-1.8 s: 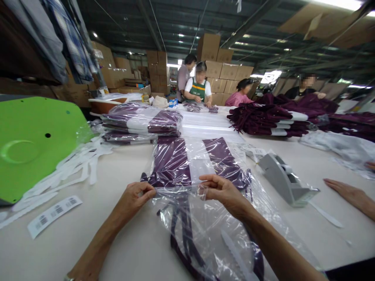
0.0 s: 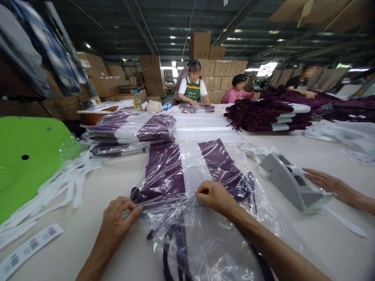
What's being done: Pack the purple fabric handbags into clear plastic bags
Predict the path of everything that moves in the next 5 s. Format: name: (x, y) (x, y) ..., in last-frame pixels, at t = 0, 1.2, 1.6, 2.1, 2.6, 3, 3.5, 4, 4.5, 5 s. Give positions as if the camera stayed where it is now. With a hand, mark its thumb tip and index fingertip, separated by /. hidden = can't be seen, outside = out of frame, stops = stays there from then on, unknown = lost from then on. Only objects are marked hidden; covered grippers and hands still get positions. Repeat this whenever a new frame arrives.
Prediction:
purple handbags in clear plastic bag: (195, 195) (197, 191) (197, 188) (197, 192) (193, 192) (193, 195) (194, 196) (200, 198) (195, 195) (195, 195)
left hand: (142, 207)/(135, 212) (144, 201)/(134, 210) (143, 198)/(132, 198) (196, 214)/(198, 198) (191, 213)/(192, 198) (191, 212)/(192, 199) (190, 212)/(192, 199) (191, 216)/(196, 200) stops
right hand: (201, 195)/(197, 198) (194, 193)/(195, 193) (197, 192)/(196, 191) (217, 186)/(217, 185) unknown

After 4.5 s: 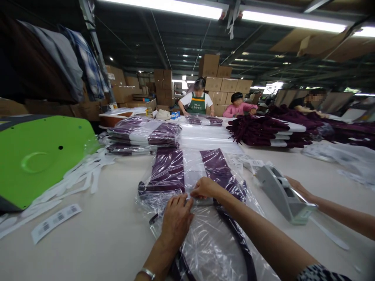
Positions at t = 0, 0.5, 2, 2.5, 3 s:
purple handbags in clear plastic bag: (193, 195) (193, 196) (196, 192) (195, 200) (197, 205)
left hand: (188, 213)/(193, 200) (190, 214)/(194, 200) (156, 179)/(151, 170) (163, 176)/(157, 163) outside
right hand: (191, 196)/(197, 198) (210, 194)/(215, 188) (241, 199)/(238, 195) (263, 240)/(262, 245) outside

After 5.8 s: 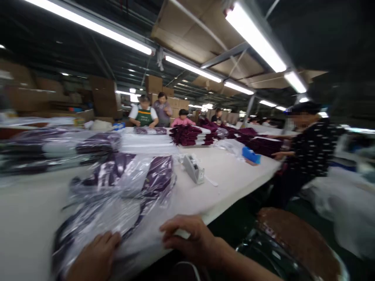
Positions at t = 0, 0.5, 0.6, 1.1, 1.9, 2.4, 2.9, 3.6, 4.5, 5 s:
purple handbags in clear plastic bag: (126, 195) (122, 191) (122, 191) (128, 189) (129, 194) (130, 194) (129, 195) (129, 191) (130, 188) (130, 193)
left hand: (108, 251)/(121, 244) (112, 264)/(109, 268) (109, 253)/(105, 268) (98, 248)/(105, 232) (121, 187)/(123, 188) (124, 188)/(126, 187) (123, 189)/(125, 189) (124, 190)/(123, 191) (125, 189)/(123, 191) (123, 190)/(125, 189)
right hand: (166, 251)/(161, 234) (144, 182)/(144, 186) (134, 177)/(134, 181) (127, 188)/(127, 189) (127, 188)/(131, 182) (127, 189)/(132, 178) (151, 190)/(153, 183) (204, 161)/(205, 166) (203, 173)/(207, 178) (147, 187)/(151, 189)

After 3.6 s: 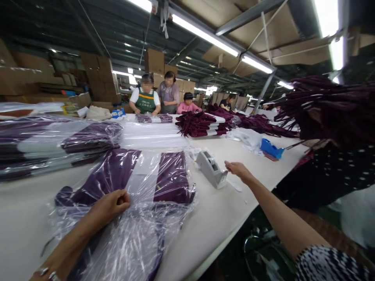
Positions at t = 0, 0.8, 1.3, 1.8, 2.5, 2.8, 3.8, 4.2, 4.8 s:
left hand: (127, 204)/(126, 205) (127, 203)/(125, 205) (125, 205)/(128, 204) (127, 204)/(128, 200) (125, 204)/(130, 190) (126, 203)/(130, 190) (128, 201)/(128, 190) (126, 204)/(131, 190) (123, 202)/(130, 186)
right hand: (225, 163)/(225, 168) (225, 179)/(231, 185) (160, 216)/(164, 215) (134, 215)/(136, 203) (148, 191)/(152, 169) (212, 160)/(213, 160) (228, 182)/(235, 187) (161, 214)/(163, 214) (128, 211)/(130, 203)

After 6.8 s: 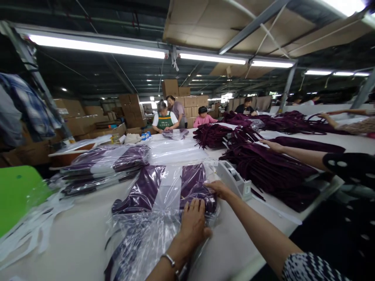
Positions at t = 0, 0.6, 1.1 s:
purple handbags in clear plastic bag: (163, 212) (135, 239) (121, 249)
left hand: (209, 232)/(202, 201) (132, 263)/(130, 267) (197, 239)/(198, 224)
right hand: (203, 181)/(204, 186) outside (204, 240)/(201, 240)

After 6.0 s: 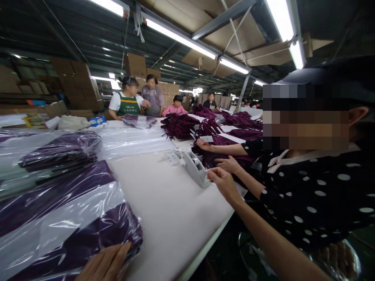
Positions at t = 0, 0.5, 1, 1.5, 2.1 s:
purple handbags in clear plastic bag: hidden hidden (48, 233) outside outside
right hand: (206, 173)/(206, 175) (205, 156)/(205, 156) (211, 175)/(213, 178) (170, 211)/(173, 214) (131, 239)/(140, 247)

